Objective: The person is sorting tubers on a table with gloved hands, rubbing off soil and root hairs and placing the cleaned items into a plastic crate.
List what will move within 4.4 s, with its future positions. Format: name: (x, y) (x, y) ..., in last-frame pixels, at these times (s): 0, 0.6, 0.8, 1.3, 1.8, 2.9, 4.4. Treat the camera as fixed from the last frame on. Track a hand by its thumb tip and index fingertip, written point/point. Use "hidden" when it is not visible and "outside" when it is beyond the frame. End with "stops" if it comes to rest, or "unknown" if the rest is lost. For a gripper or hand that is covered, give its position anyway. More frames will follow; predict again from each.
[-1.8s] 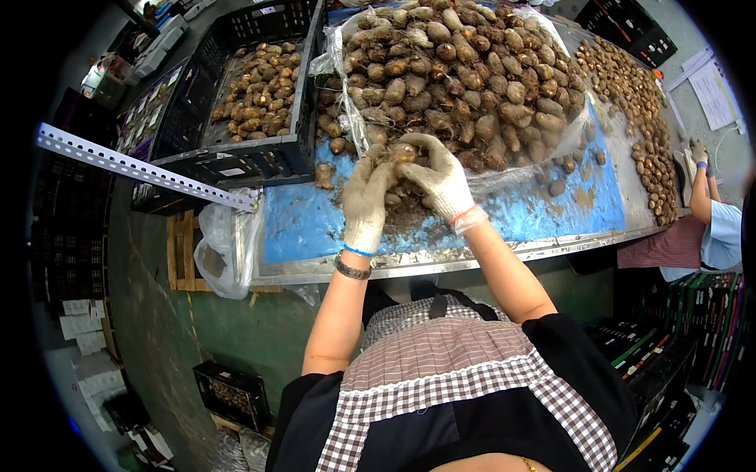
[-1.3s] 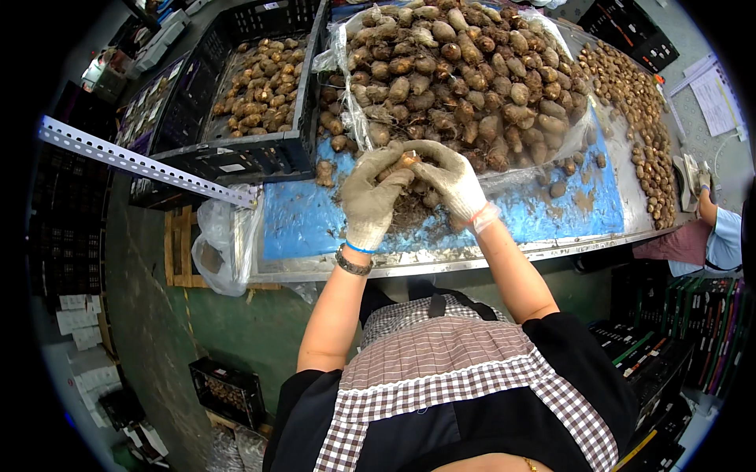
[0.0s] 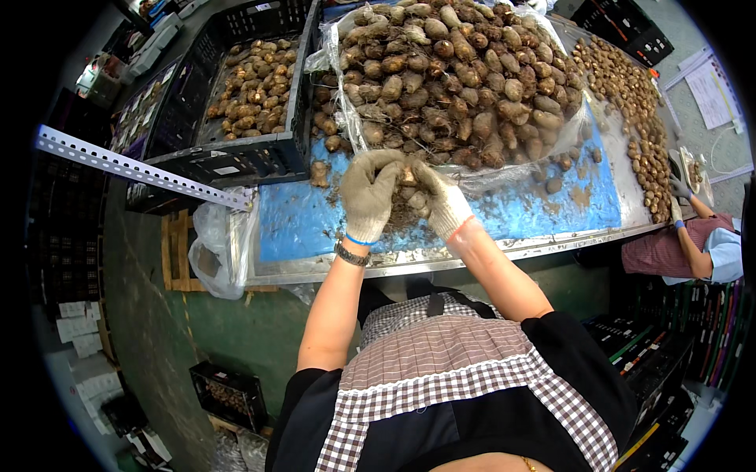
taro tuber with orange end: (319, 173) (319, 173) (319, 173) (319, 173) (319, 173) (319, 173) (373, 187)
left hand: (396, 167)/(396, 159) (388, 159)/(386, 155) (366, 157)/(362, 148) (386, 156)/(384, 152) (417, 185)/(416, 162) (363, 185)/(364, 186) (363, 201)/(363, 182)
right hand: (419, 165)/(407, 171) (420, 166)/(409, 178) (436, 158)/(420, 167) (417, 164)/(399, 175) (428, 155)/(412, 182) (503, 195)/(483, 201) (383, 165)/(379, 158)

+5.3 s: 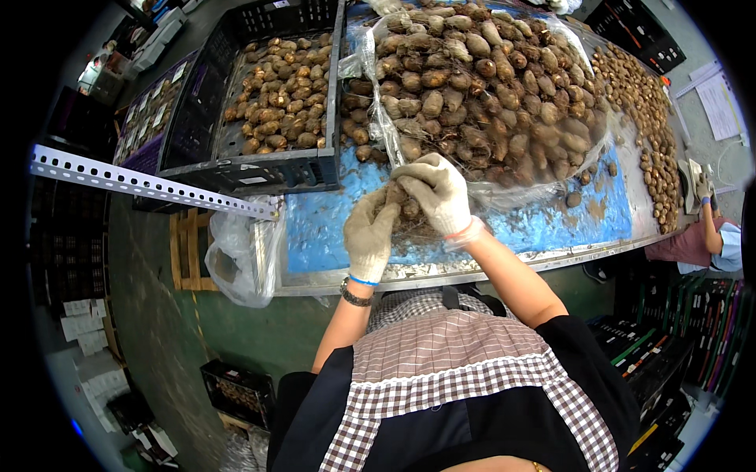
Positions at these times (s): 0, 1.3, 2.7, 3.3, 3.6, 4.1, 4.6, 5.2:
taro tuber with orange end: (397, 192) (370, 164) hidden hidden hidden hidden hidden hidden
elongated hairy taro tuber: hidden hidden (418, 175) (422, 191) (435, 182) (444, 186) (451, 177) (459, 186)
left hand: (392, 203)/(388, 193) (363, 186)/(366, 175) (419, 185)/(410, 165) (388, 149)/(393, 154) (423, 183)/(422, 162) (428, 173)/(431, 164) (447, 180)/(431, 170) (447, 185)/(447, 170)
right hand: (403, 182)/(400, 174) (386, 195)/(397, 194) (430, 170)/(428, 168) (426, 205)/(431, 178) (438, 191)/(440, 172) (445, 204)/(452, 166) (469, 180)/(458, 167) (472, 184)/(457, 176)

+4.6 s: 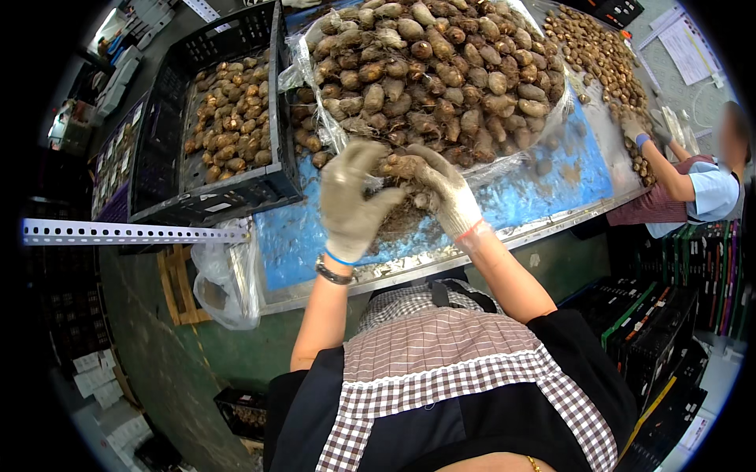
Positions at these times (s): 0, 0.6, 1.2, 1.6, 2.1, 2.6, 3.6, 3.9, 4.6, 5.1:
elongated hairy taro tuber: (402, 168) (411, 175) (421, 177) (434, 178) hidden hidden hidden hidden hidden hidden
small round taro tuber: hidden hidden hidden hidden hidden (381, 202) (372, 196) (367, 195) hidden hidden
left hand: (395, 172)/(378, 165) (397, 177)/(393, 162) (415, 181)/(409, 168) (366, 170)/(359, 161) (372, 205)/(357, 199) (388, 210)/(383, 184) (391, 210)/(357, 171) (382, 206)/(352, 170) (404, 212)/(402, 197) (401, 211)/(387, 184)
right hand: (419, 168)/(409, 155) (424, 170)/(410, 166) (442, 171)/(428, 168) (451, 172)/(444, 168) (578, 169)/(558, 156) (391, 194)/(381, 186) (383, 195)/(379, 180) (413, 167)/(403, 168) (418, 212)/(417, 193) (411, 195)/(401, 197)

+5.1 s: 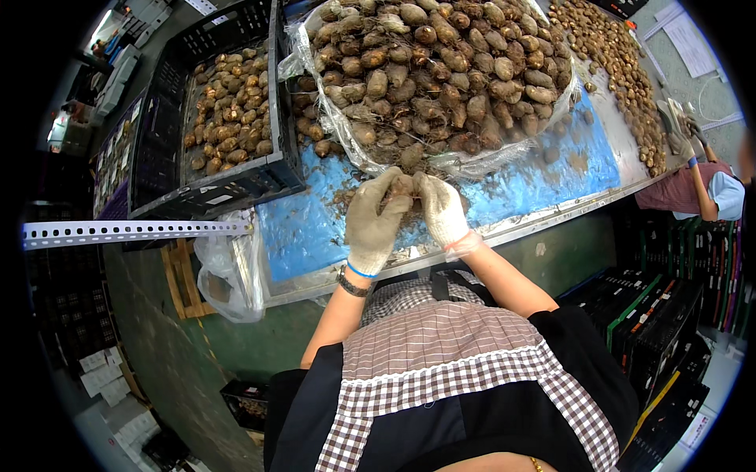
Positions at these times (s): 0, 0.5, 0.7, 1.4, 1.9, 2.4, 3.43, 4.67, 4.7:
reddish-brown taro tuber: (403, 186) (380, 185) (391, 184) (378, 187) (380, 187) (385, 180) (399, 186) (381, 183) (379, 184)
left hand: (407, 199)/(392, 171) (390, 192)/(373, 165) (401, 194)/(382, 164) (396, 199)/(381, 168) (392, 199)/(380, 162) (394, 198)/(378, 158) (408, 206)/(393, 170) (397, 193)/(378, 161) (395, 193)/(377, 161)
right hand: (417, 183)/(407, 185) (383, 204)/(388, 166) (387, 188)/(391, 171) (390, 182)/(396, 180) (391, 187)/(388, 166) (399, 169)/(399, 160) (402, 177)/(403, 165) (423, 153)/(421, 141) (422, 154)/(418, 139)

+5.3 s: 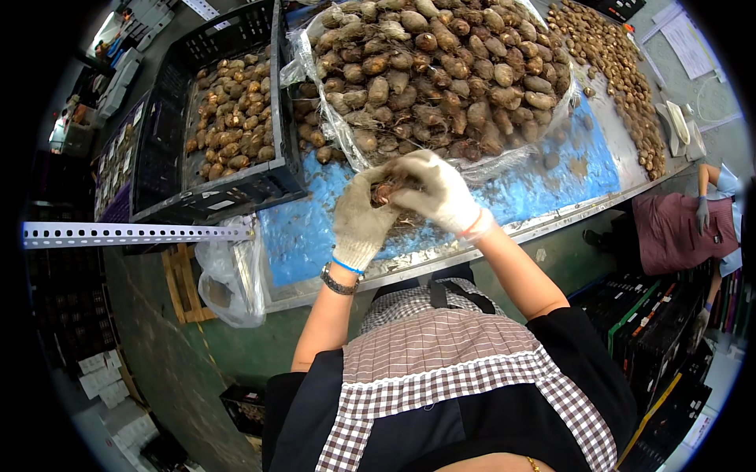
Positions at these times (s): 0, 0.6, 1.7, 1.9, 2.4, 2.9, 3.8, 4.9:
reddish-brown taro tuber: (384, 191) (397, 185) (404, 188) (406, 195) (435, 203) hidden hidden hidden
left hand: (400, 202)/(381, 171) (408, 203)/(391, 164) (398, 187)/(395, 167) (385, 179)/(383, 167) (407, 183)/(403, 177) (436, 202)/(423, 187) (404, 210)/(400, 188) (371, 170)/(390, 191)
right hand: (395, 193)/(393, 169) (397, 184)/(397, 163) (403, 205)/(419, 151) (407, 210)/(415, 154) (434, 220)/(435, 169) (585, 174)/(572, 166) (435, 219)/(429, 197) (384, 173)/(378, 158)

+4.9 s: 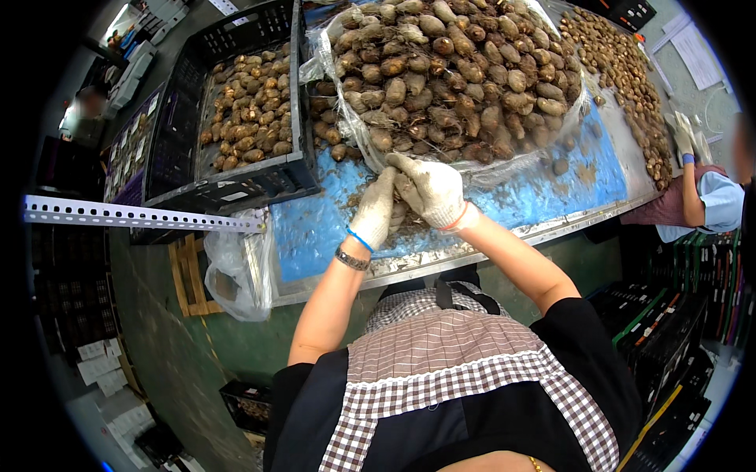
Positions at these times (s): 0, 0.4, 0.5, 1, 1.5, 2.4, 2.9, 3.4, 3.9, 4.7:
taro tuber with pale tip: (398, 179) (405, 177) (393, 177) (406, 171) (407, 170) (422, 170) (435, 166) (448, 164) (448, 159) (490, 155)
left hand: (386, 170)/(404, 190) (402, 170)/(395, 175) (381, 157)/(396, 171) (400, 173)/(388, 170) (413, 169)/(395, 147) (421, 170)/(409, 155) (428, 169)/(422, 161) (444, 171)/(434, 146) (442, 168)/(437, 146) (476, 156)/(472, 151)
right hand: (399, 172)/(394, 158) (395, 167)/(387, 163) (391, 169)/(385, 151) (422, 152)/(393, 161) (430, 154)/(402, 153) (433, 151)/(414, 138) (456, 148)/(424, 137) (471, 145)/(461, 130) (467, 153)/(462, 144) (506, 159)/(487, 146)

